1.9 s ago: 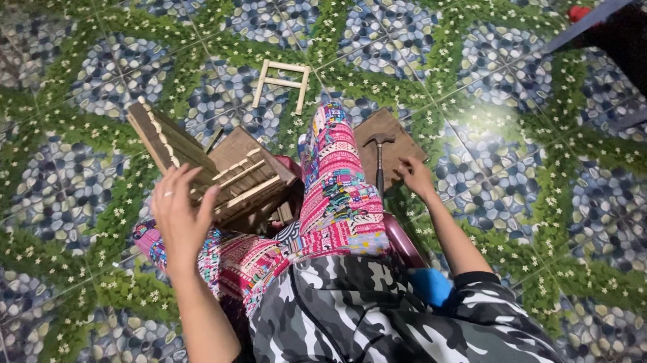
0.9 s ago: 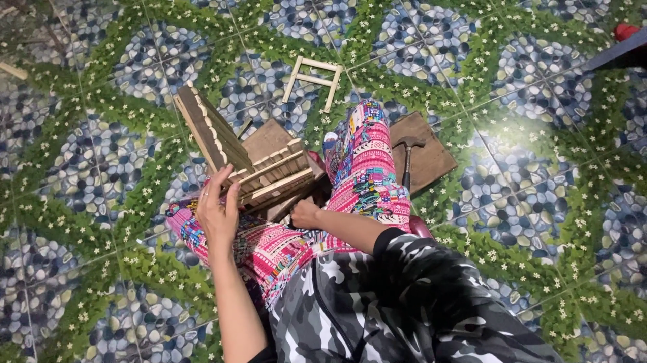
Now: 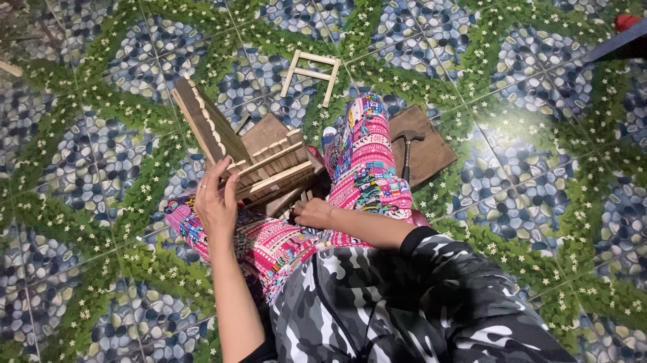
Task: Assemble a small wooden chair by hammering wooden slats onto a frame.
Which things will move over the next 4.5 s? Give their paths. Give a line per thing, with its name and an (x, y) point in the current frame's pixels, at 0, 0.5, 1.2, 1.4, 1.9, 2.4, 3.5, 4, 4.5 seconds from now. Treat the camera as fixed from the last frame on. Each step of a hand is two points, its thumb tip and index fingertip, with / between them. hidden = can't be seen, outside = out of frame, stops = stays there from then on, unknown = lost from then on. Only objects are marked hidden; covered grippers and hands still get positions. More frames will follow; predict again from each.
small slatted wooden chair: (241, 156) (241, 156) (241, 156) (241, 156) (241, 156) (231, 150) (225, 137) (236, 166) (236, 174)
flat wooden slat: hidden (288, 212) (310, 218) (326, 222) (386, 168) (368, 178) (357, 171) (359, 168) (351, 189)
left hand: (237, 176)/(229, 163) (236, 175)/(229, 163) (241, 174)/(234, 163) (242, 174)/(234, 164) (203, 149)/(185, 144) (203, 148)/(196, 153) (255, 158)/(233, 154) (259, 207)/(242, 200) (264, 222)/(250, 219)
right hand: (299, 219)/(302, 221) (303, 237)/(308, 236) (312, 248)/(310, 242) (332, 234)/(324, 229) (383, 174)/(372, 164) (370, 181)/(359, 169) (341, 178)/(340, 158) (342, 169)/(338, 157) (343, 188)/(343, 184)

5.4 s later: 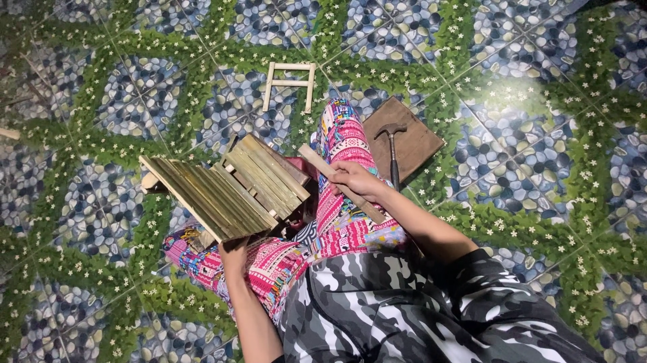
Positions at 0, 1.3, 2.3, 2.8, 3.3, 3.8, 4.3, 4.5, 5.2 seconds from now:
flat wooden slat: (342, 184) (343, 184) (302, 169) (250, 183) stops
right hand: (330, 178)/(325, 173) (332, 175)/(328, 172) (289, 160)/(291, 151) (248, 189)/(244, 178) (264, 195)/(258, 186) (269, 206)/(264, 195) (267, 202)/(265, 196) (268, 200)/(266, 191) (270, 204)/(269, 190)

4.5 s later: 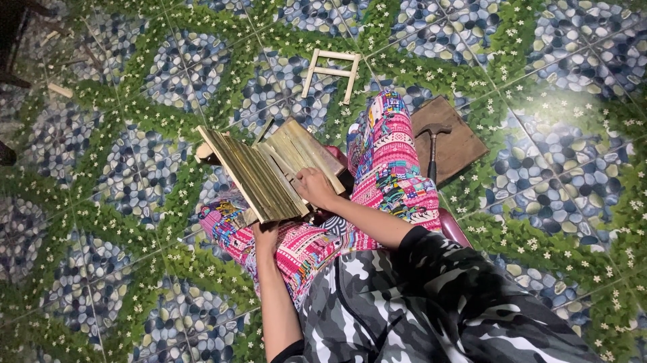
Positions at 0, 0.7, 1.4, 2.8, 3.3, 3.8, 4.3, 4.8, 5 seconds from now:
flat wooden slat: (284, 172) (286, 171) (292, 169) (312, 154) (310, 155) (311, 155) (311, 156) stops
left hand: (281, 224)/(271, 220) (282, 226)/(270, 223) (281, 232)/(268, 230) (275, 242)/(264, 236) (278, 238)/(266, 234) (276, 239)/(263, 236) (277, 240)/(264, 239) (287, 243)/(280, 250) (307, 242)/(299, 241)
right hand: (298, 187)/(297, 178) (300, 191)/(301, 177) (297, 181)/(299, 174) (312, 173)/(315, 166) (313, 175)/(315, 166) (314, 175)/(316, 167) (313, 176)/(316, 167) (309, 179)/(315, 171) (304, 182)/(312, 172)

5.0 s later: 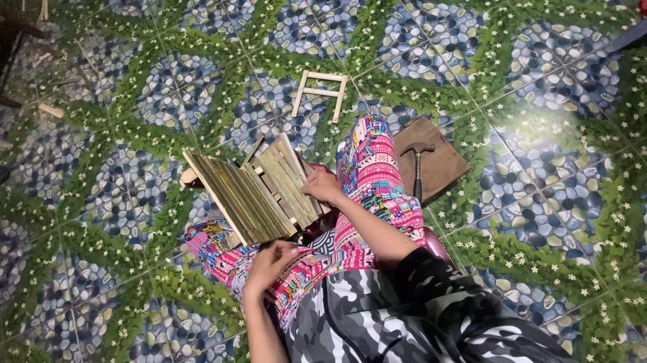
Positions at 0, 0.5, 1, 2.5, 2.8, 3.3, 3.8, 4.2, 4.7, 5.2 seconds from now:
flat wooden slat: (302, 171) (297, 195) (297, 202) (293, 211) stops
left hand: (302, 251)/(294, 251) (313, 234)/(304, 223) (303, 232)/(305, 227) (296, 227)/(297, 220) stops
right hand: (299, 193)/(306, 183) (299, 225)/(300, 213) (293, 207)/(296, 204) (294, 221)/(297, 218) stops

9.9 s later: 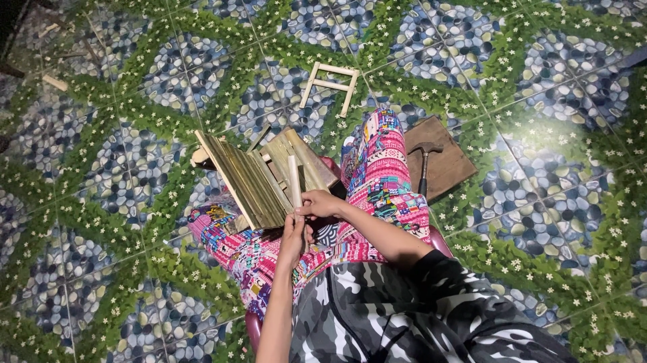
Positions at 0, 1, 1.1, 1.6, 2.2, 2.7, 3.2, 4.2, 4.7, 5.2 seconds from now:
flat wooden slat: (298, 204) (300, 197) (301, 191) (297, 189) (288, 186) (279, 187) (286, 184) (286, 182) (245, 191) (162, 212)
left hand: (299, 218)/(302, 217) (303, 212)/(303, 211) (306, 213)/(303, 209) (309, 215)/(302, 209) (302, 214)/(296, 207) (288, 217)/(290, 212) (296, 216)/(292, 207) (294, 211)/(290, 203) (270, 229)/(264, 220) (213, 234)/(216, 231)
right hand: (297, 212)/(299, 209) (298, 207)/(294, 200) (296, 206)/(290, 202) (307, 203)/(293, 194) (305, 192)/(291, 176) (311, 184)/(306, 186) (299, 209)/(294, 200) (294, 197)/(293, 194) (293, 198)/(288, 184) (305, 182)/(301, 170)

